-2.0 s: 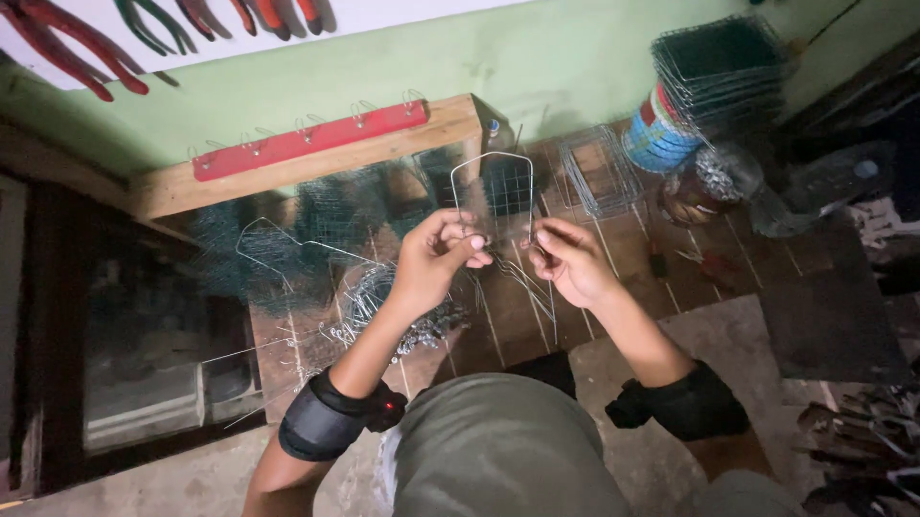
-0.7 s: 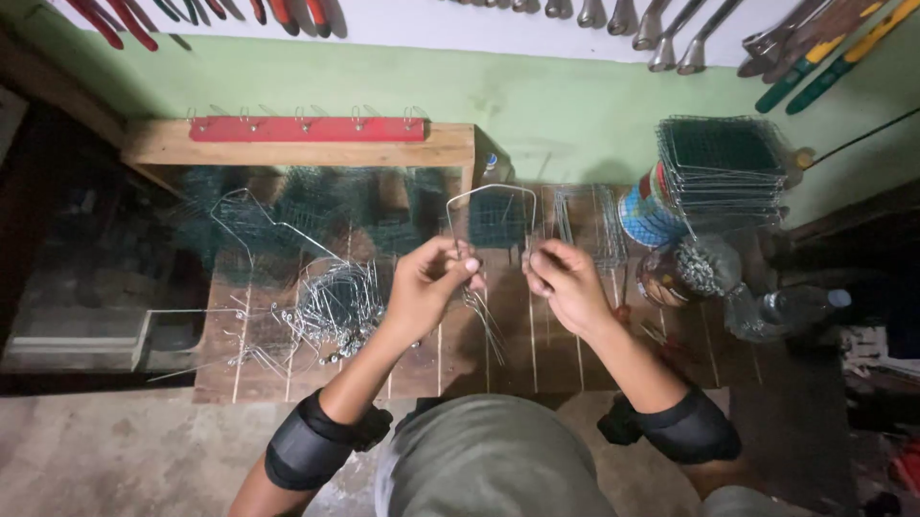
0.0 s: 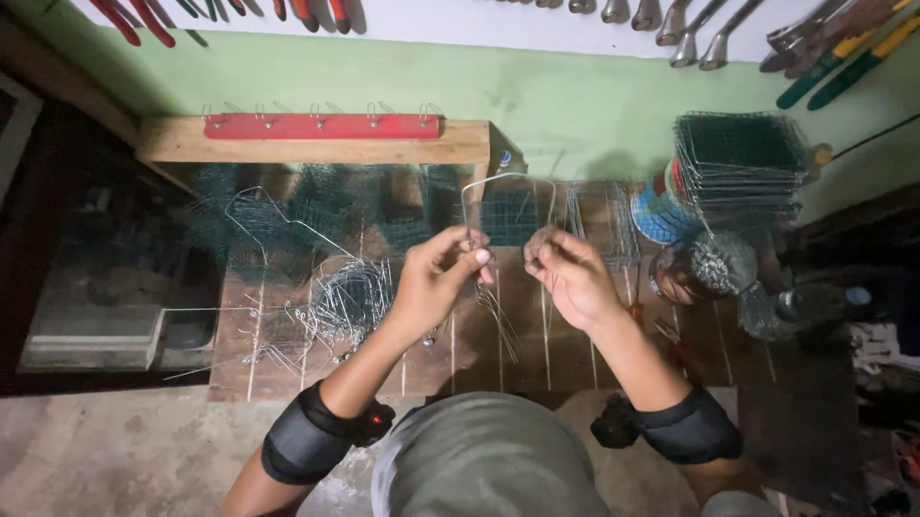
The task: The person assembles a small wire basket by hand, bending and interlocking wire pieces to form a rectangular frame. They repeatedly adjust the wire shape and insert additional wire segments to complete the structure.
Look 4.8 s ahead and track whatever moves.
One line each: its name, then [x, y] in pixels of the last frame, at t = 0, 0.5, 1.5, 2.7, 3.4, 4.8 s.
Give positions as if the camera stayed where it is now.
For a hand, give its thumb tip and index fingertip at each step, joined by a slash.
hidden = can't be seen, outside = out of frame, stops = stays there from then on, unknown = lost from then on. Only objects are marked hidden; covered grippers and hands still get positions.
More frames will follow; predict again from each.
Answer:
bent wire frame with mesh: [507, 236] [490, 238] [481, 240] [509, 247] [508, 255] [483, 247]
left hand: [485, 255]/[487, 247] [467, 256]/[468, 249] [459, 255]/[459, 247] [477, 252]/[479, 243] [476, 257]/[476, 253] [453, 245]/[451, 239]
right hand: [543, 251]/[541, 253] [524, 269]/[527, 266] [516, 260]/[511, 256] [550, 247]/[541, 243] [555, 244]/[546, 250] [529, 232]/[521, 232]

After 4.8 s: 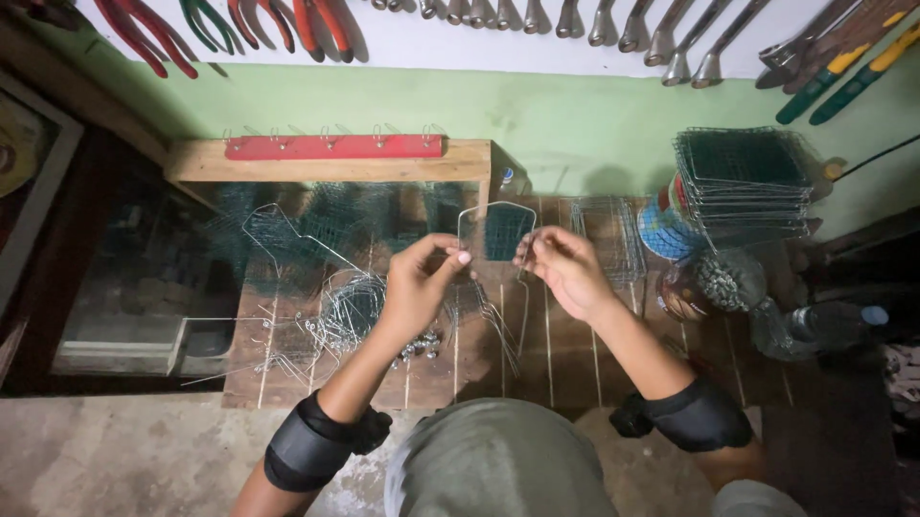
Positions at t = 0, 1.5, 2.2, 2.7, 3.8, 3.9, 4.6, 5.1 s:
bent wire frame with mesh: [494, 258] [501, 273] [498, 279] [496, 300] [498, 300] [507, 297] stops
left hand: [466, 256]/[464, 250] [464, 273]/[460, 243] [467, 266]/[457, 239] [466, 293]/[472, 250] [479, 280]/[483, 281] [479, 280]/[489, 285] [479, 273]/[481, 267] [479, 282]/[479, 279]
right hand: [539, 245]/[532, 245] [529, 264]/[521, 266] [525, 272]/[518, 274] [524, 295]/[516, 298] [535, 307]/[530, 300] [541, 300]/[534, 292] [562, 277]/[550, 274] [558, 271]/[550, 267]

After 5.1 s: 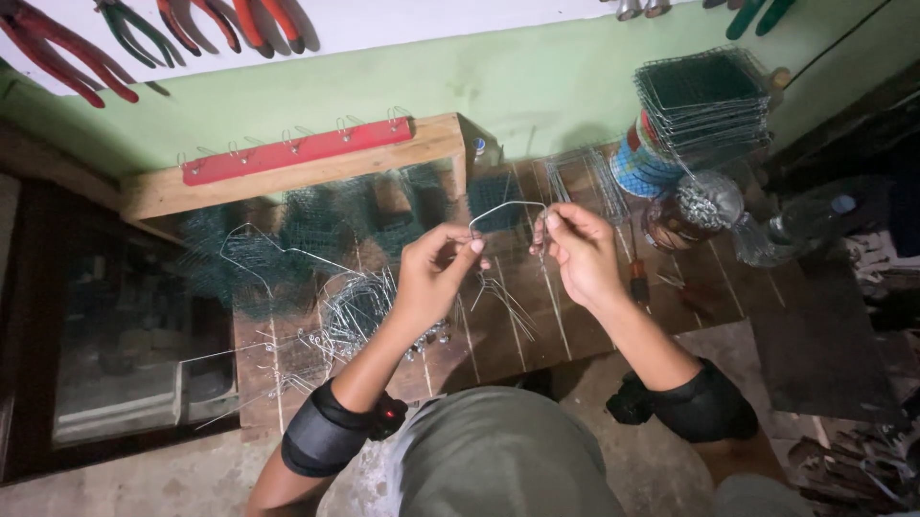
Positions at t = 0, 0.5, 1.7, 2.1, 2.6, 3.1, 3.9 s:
bent wire frame with mesh: [509, 251] [503, 270] [514, 306] [507, 293] [503, 256] [497, 255] [467, 279]
left hand: [478, 245]/[477, 242] [482, 241]/[485, 238] [503, 261]/[512, 262] [491, 250]/[498, 245] [489, 237]/[492, 230] [485, 249]/[494, 232] [462, 246]/[467, 244]
right hand: [552, 218]/[544, 216] [529, 235]/[523, 234] [543, 277]/[540, 283] [531, 262]/[526, 259] [525, 241]/[523, 228] [521, 240]/[519, 234] [506, 260]/[503, 255]

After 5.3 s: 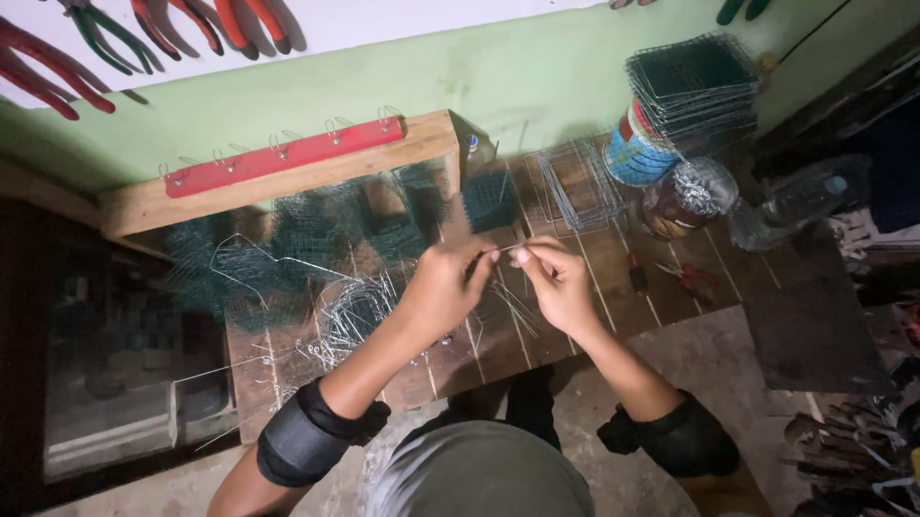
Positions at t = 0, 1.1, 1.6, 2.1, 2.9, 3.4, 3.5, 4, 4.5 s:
bent wire frame with mesh: [497, 270] [547, 194] [546, 183] [540, 183] [529, 173] [545, 173] [546, 173] [526, 192] [549, 192]
left hand: [491, 260]/[492, 249] [538, 198]/[532, 174] [538, 178]/[533, 176] [534, 173]/[526, 170] [523, 165]/[512, 156] [541, 174]/[540, 163] [546, 177]/[545, 168] [509, 174]/[506, 170] [525, 182]/[521, 166]
right hand: [521, 256]/[514, 253] [577, 199]/[576, 183] [578, 185]/[576, 175] [567, 172]/[564, 169] [554, 167]/[546, 159] [552, 163]/[548, 162] [554, 161]/[547, 158] [555, 178]/[550, 177] [580, 183]/[570, 185]

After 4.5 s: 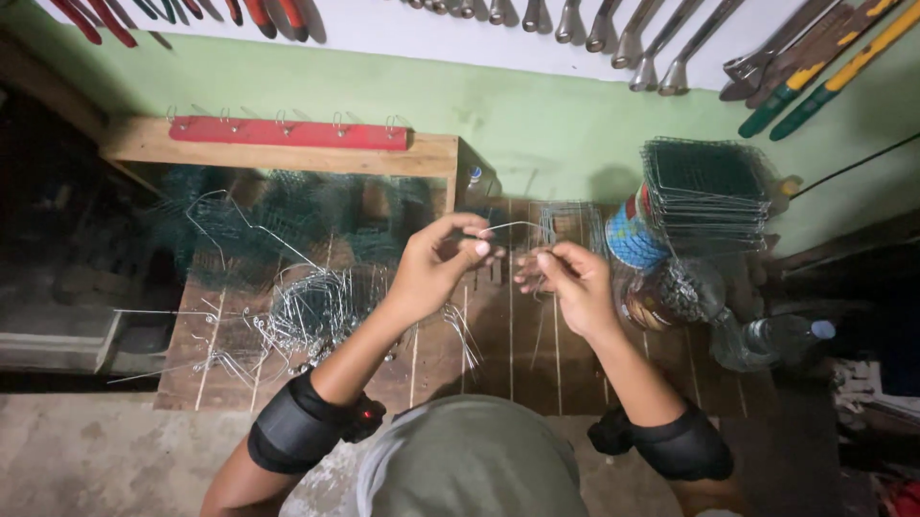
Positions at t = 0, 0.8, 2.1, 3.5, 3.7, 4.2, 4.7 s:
bent wire frame with mesh: [509, 258] [520, 281] [523, 295] [512, 275] [507, 277] [518, 282] [534, 286]
left hand: [482, 245]/[485, 227] [483, 260]/[485, 242] [487, 293]/[490, 269] [483, 262]/[473, 236] [478, 262]/[470, 242] [489, 272]/[495, 251] [500, 285]/[501, 271]
right hand: [545, 258]/[536, 257] [553, 270]/[544, 271] [545, 285]/[538, 292] [543, 279]/[534, 278] [538, 285]/[529, 285] [546, 282]/[537, 286] [565, 281]/[556, 284]

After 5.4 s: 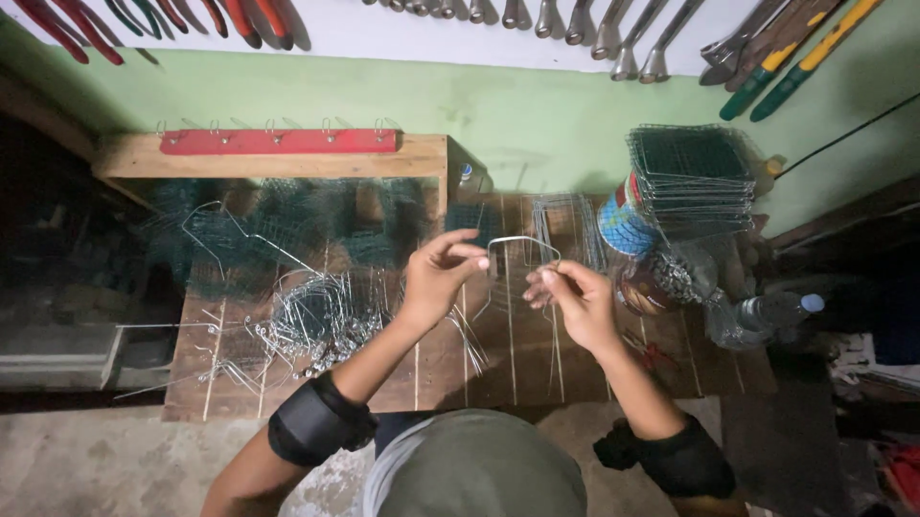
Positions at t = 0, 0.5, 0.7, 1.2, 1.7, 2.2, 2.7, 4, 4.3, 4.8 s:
bent wire frame with mesh: [522, 276] [526, 277] [519, 289] [529, 271] [502, 265] [445, 279] [420, 300] [418, 312] stops
left hand: [483, 262]/[477, 234] [498, 277]/[497, 248] [493, 303]/[509, 266] [484, 264]/[484, 227] [477, 257]/[475, 228] [412, 266]/[406, 254] [372, 302]/[363, 276] [384, 344]/[373, 318] [478, 356]/[467, 325] [569, 357]/[572, 328]
right hand: [547, 274]/[536, 274] [556, 272]/[546, 277] [547, 284]/[540, 289] [560, 266]/[550, 266] [534, 278]/[531, 250] [500, 313]/[493, 300] [465, 312]/[457, 309] [603, 318]/[603, 294] [746, 348]/[752, 323] [793, 366]/[799, 339]

